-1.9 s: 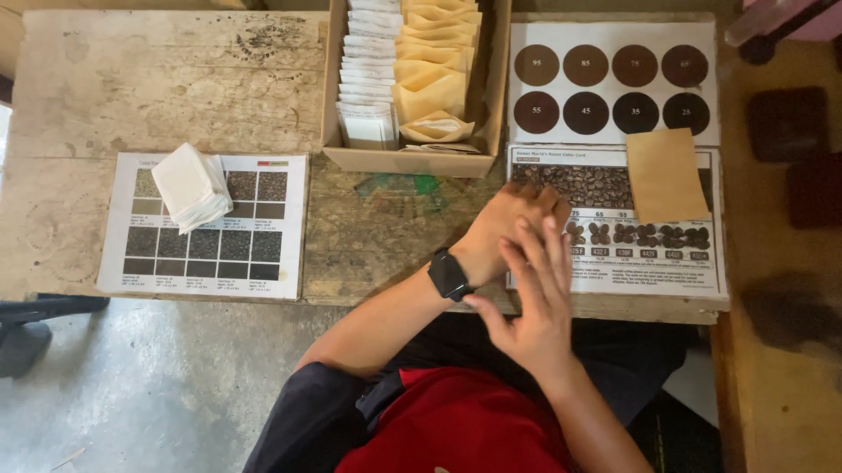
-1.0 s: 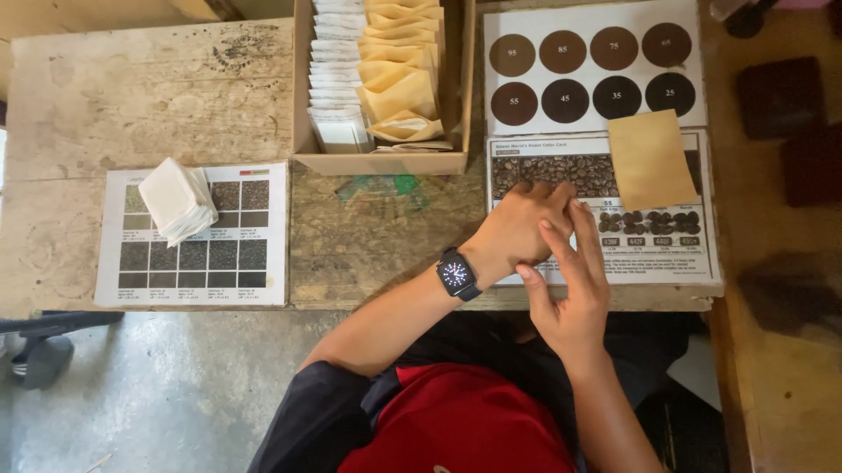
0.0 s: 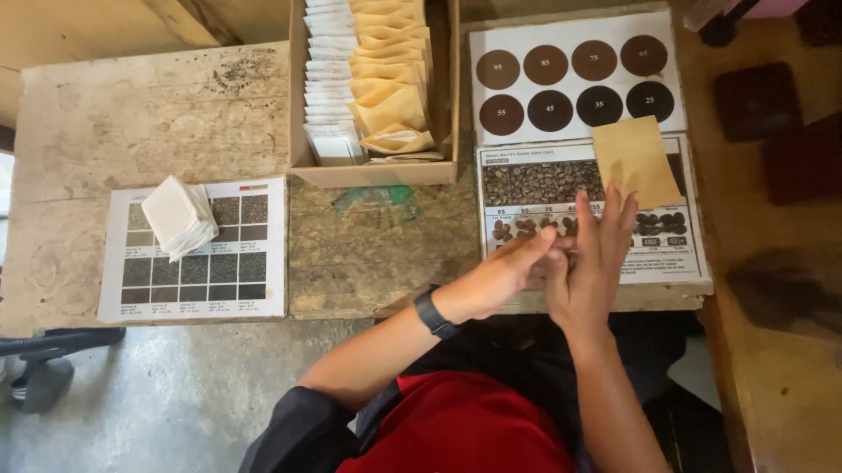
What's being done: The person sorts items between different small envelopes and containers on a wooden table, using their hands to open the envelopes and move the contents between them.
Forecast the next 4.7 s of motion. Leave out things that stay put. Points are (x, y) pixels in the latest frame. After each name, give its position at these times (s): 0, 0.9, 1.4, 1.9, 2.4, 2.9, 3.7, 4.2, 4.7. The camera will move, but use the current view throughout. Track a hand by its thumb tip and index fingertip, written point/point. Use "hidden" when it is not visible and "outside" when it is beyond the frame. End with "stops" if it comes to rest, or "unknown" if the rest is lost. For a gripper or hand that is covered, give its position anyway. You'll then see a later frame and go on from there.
brown paper envelope: (635, 163) (632, 164) (632, 165) (657, 164) (647, 197) (569, 249) (529, 229) (458, 235) (399, 256)
left hand: (566, 226)/(589, 249) (372, 152)/(400, 148) (400, 145)/(403, 140) (412, 154)/(410, 142) (538, 223)/(535, 197) (528, 231)/(531, 222) (552, 290)/(542, 283) (470, 284)/(473, 281) (421, 271)/(418, 280)
right hand: (548, 246)/(584, 191) (614, 203)/(659, 180) (611, 207)/(671, 178) (650, 202)/(673, 189) (655, 233)/(690, 219) (564, 283)/(581, 263) (562, 300)/(557, 265) (492, 297)/(493, 259) (456, 273)/(458, 267)

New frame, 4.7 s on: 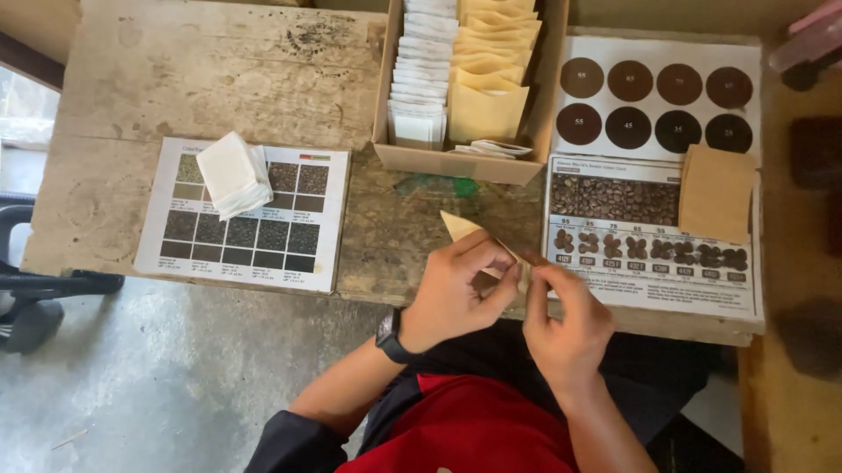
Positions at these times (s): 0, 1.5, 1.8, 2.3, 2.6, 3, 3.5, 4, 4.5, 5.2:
brown paper envelope: (484, 250) (482, 239) (479, 247) (447, 246) (446, 246) (449, 246) (478, 243) (549, 238) (628, 250) (647, 258)
white drip coffee filter bag: hidden (499, 145) (499, 145) (499, 145) (499, 145) (490, 145) (520, 120) (648, 254) (692, 285) (753, 289)
left hand: (515, 268)/(510, 277) (479, 213)/(516, 195) (481, 223)/(497, 188) (445, 220)/(458, 196) (438, 216)/(453, 199) (441, 215)/(455, 201) (465, 207)/(480, 199) (534, 196)/(539, 210) (614, 207)/(609, 229) (640, 209)/(631, 223)
right hand: (538, 275)/(543, 270) (502, 270)/(507, 264) (511, 271)/(498, 273) (478, 289)/(481, 266) (513, 146)/(513, 138) (502, 149)/(505, 144) (544, 107)/(546, 100) (687, 268)/(698, 263) (728, 318)/(742, 311) (753, 293)/(754, 279)

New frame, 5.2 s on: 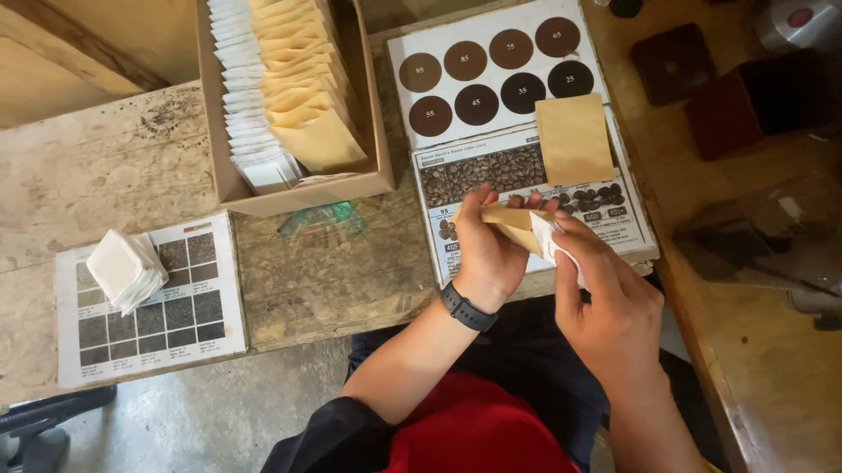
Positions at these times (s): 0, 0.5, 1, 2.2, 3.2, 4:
brown paper envelope: (514, 227) (521, 232) (520, 231) (536, 191) (546, 189) (539, 207)
white drip coffee filter bag: (554, 242) (544, 245) (557, 252) (603, 236) (602, 238) (597, 243)
left hand: (488, 185)/(494, 198) (494, 190)/(502, 205) (494, 189)/(502, 208) (541, 214)/(466, 167) (557, 255)/(550, 238) (560, 265)/(557, 258)
right hand: (558, 245)/(552, 232) (551, 248)/(537, 236) (573, 241)/(544, 241) (578, 226)/(597, 204) (586, 219)/(604, 213) (576, 234)/(596, 220)

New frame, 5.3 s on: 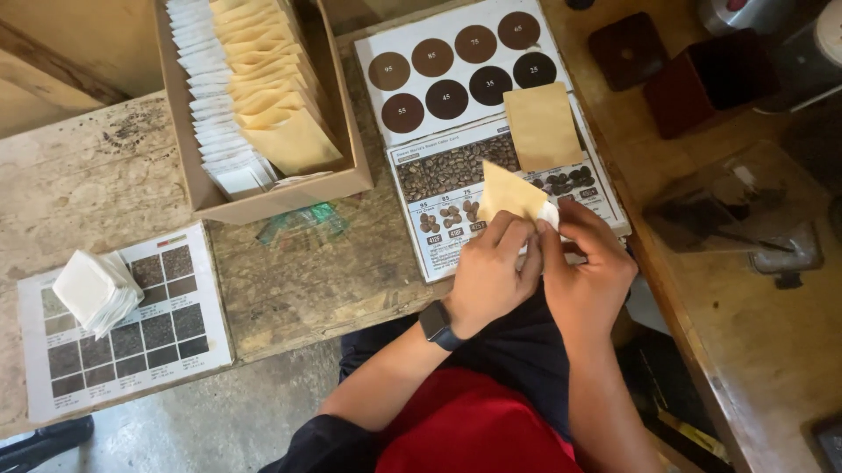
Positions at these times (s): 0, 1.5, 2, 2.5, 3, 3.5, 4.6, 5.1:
brown paper envelope: (510, 196) (497, 194) (461, 201) (399, 223) (401, 150) (295, 135) (300, 148) (300, 148)
white drip coffee filter bag: (305, 177) (305, 177) (305, 177) (305, 177) (305, 177) (305, 177) (249, 158) (385, 186)
left hand: (532, 238)/(532, 238) (519, 234)/(521, 239) (481, 241)/(487, 248) (402, 238)/(401, 243) (280, 176)/(292, 164) (284, 178)/(289, 172) (221, 158)/(224, 146) (342, 163)/(347, 153)
right hand: (544, 216)/(551, 223) (524, 219)/(531, 213) (497, 223)/(500, 217) (419, 232)/(399, 211) (407, 151)/(406, 142) (305, 139)/(303, 128) (298, 159)/(293, 131) (381, 222)/(385, 182)

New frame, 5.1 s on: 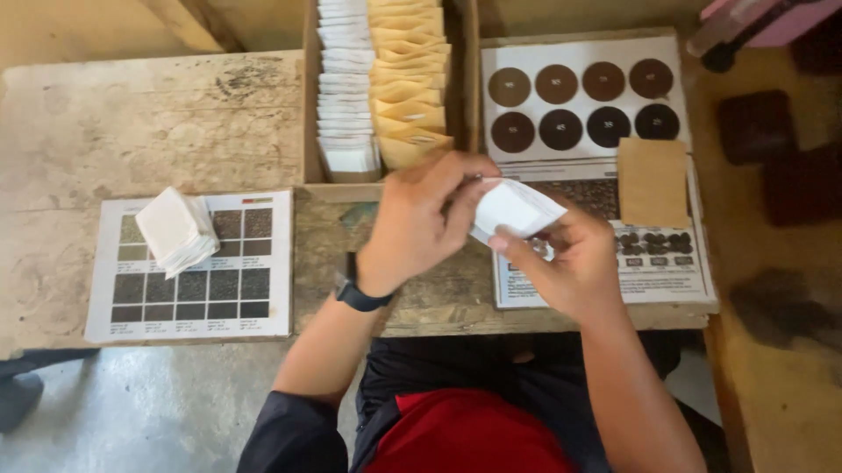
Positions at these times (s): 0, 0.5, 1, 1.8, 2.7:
white drip coffee filter bag: (516, 212) (639, 246) (656, 258) (665, 289) (657, 297)
left hand: (490, 181)/(500, 173) (630, 238)/(640, 216) (671, 264)/(651, 256) (654, 224)/(657, 213) (637, 183)/(638, 193)
right hand: (497, 245)/(511, 205) (641, 256)/(657, 245) (656, 266)/(654, 252) (679, 279)/(723, 251) (673, 290)/(704, 263)

